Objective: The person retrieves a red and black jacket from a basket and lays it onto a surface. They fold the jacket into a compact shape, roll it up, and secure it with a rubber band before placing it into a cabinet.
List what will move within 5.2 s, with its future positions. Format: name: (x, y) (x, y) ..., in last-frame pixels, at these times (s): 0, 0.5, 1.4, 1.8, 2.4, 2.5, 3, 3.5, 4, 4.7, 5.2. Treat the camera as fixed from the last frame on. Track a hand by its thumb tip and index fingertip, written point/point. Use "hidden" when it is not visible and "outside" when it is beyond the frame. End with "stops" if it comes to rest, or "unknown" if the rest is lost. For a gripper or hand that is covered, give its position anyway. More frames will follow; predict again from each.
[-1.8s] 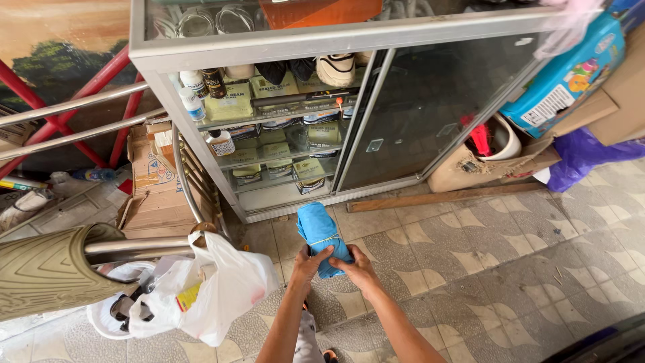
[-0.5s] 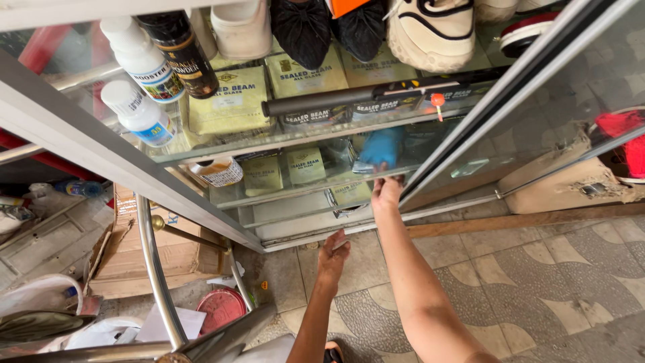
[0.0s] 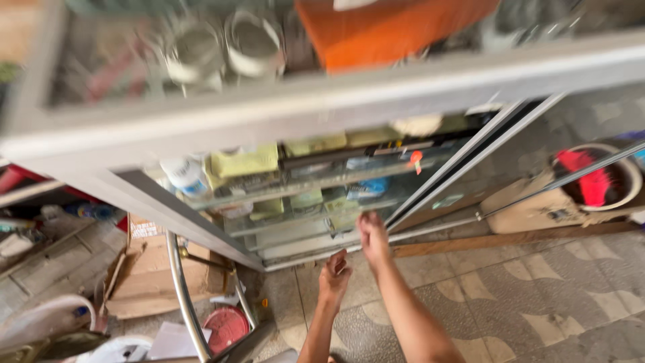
left hand: (349, 268)/(343, 251) (348, 300)/(353, 268) unknown
right hand: (363, 223)/(367, 213) (342, 287)/(338, 283) outside unknown

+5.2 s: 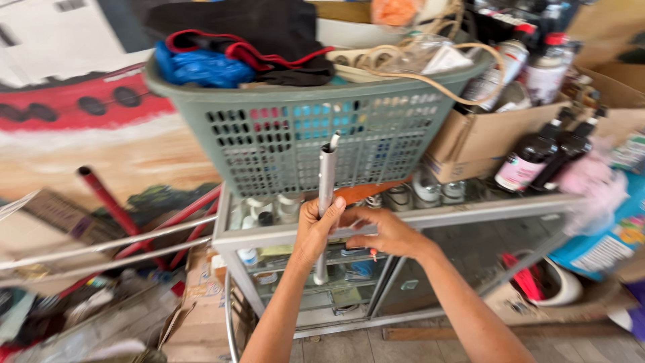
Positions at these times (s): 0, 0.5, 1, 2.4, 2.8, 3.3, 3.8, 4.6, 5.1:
silver metal rod: (324, 210) (420, 238) (553, 287) outside outside outside outside outside outside
left hand: (341, 200)/(333, 223) (434, 245)/(431, 234) (554, 303)/(560, 282) outside outside outside outside outside outside
right hand: (347, 246)/(338, 225) (403, 275)/(399, 266) (517, 337)/(510, 329) outside outside outside outside outside outside

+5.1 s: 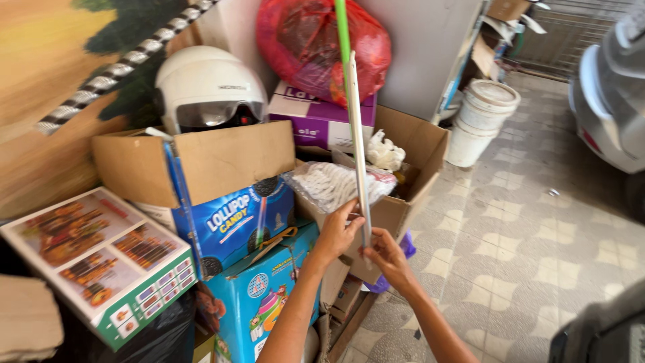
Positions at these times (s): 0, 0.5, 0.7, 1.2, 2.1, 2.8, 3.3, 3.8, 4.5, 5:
silver metal rod: (360, 156) (369, 151) (402, 144) (400, 168) hidden hidden hidden hidden hidden hidden
left hand: (363, 219)/(362, 196) (340, 242)/(344, 229) (334, 247)/(340, 236) (326, 302)/(332, 289) outside unknown
right hand: (364, 249)/(362, 234) (417, 228)/(413, 217) (445, 225)/(443, 209) (404, 233)/(411, 207) outside unknown

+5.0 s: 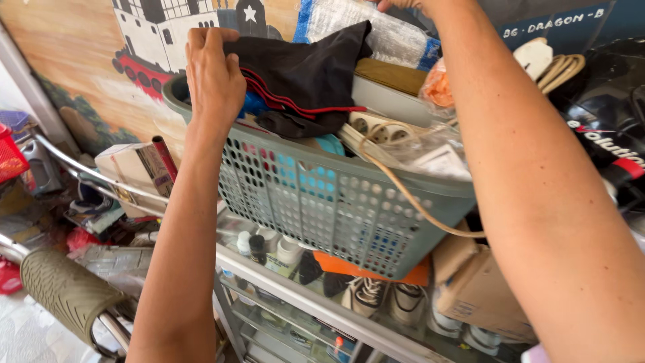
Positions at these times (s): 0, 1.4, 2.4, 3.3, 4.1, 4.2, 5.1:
red and black jacket: (297, 79) (309, 81) (38, 184) outside outside outside outside
left hand: (230, 60)/(232, 38) (285, 68)/(280, 56) outside outside unknown
right hand: (370, 11)/(370, 2) (350, 60)/(351, 25) unknown

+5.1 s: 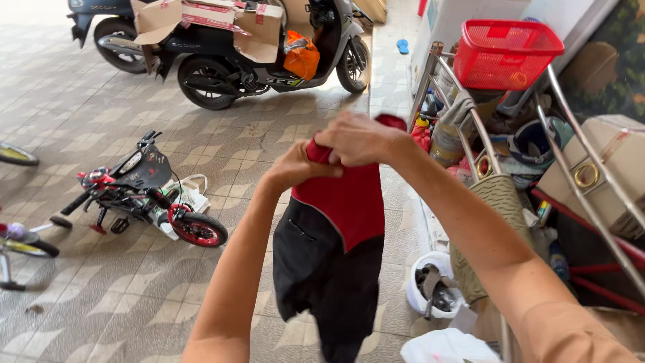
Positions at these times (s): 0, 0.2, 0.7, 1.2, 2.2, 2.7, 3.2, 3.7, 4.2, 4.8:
red and black jacket: (333, 227) (323, 203) (335, 176) (355, 130) (335, 81) (335, 56) (353, 39) (357, 22) (375, 6) (396, 2)
left hand: (338, 174)/(338, 158) (327, 131)/(324, 127) (335, 103)/(332, 102) (339, 65)/(340, 69) (334, 28)/(343, 29) (337, 8)/(352, 5) outside outside outside outside
right hand: (336, 162)/(338, 152) (333, 123)/(337, 88) (368, 140)/(364, 134) (364, 122)/(362, 112) (349, 70)/(356, 65) (350, 43)/(356, 37) (373, 22)/(377, 19) (371, 19)/(377, 18) outside outside

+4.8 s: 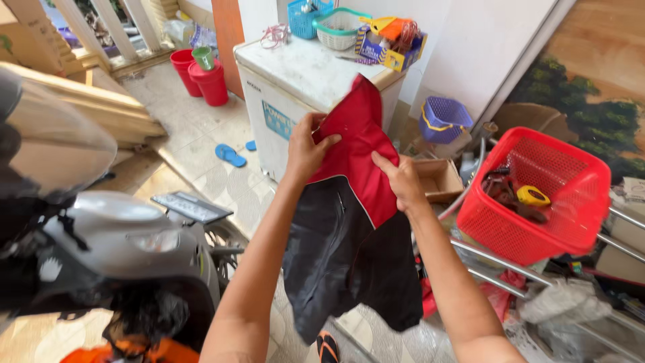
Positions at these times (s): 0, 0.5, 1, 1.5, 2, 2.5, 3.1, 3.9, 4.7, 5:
red and black jacket: (351, 207) (371, 172) (370, 109) (337, 84) (324, 101) (311, 101) (315, 96) (324, 109) (322, 102) (321, 101)
left hand: (335, 135)/(321, 117) (392, 111)/(371, 100) (370, 54)/(373, 47) (325, 14)/(326, 15) (298, 40)/(301, 40) (267, 56)/(266, 56) (307, 88)/(308, 82) (314, 88)/(308, 85) (286, 79)/(272, 74) (294, 78)/(287, 78)
right hand: (375, 153)/(368, 151) (363, 130)/(364, 128) (345, 114)/(359, 105) (337, 91)/(353, 83) (336, 118)/(348, 111) (330, 92)/(337, 79) (340, 109)/(345, 104) (372, 121)/(381, 118) (329, 108)/(335, 96) (330, 115)/(338, 104)

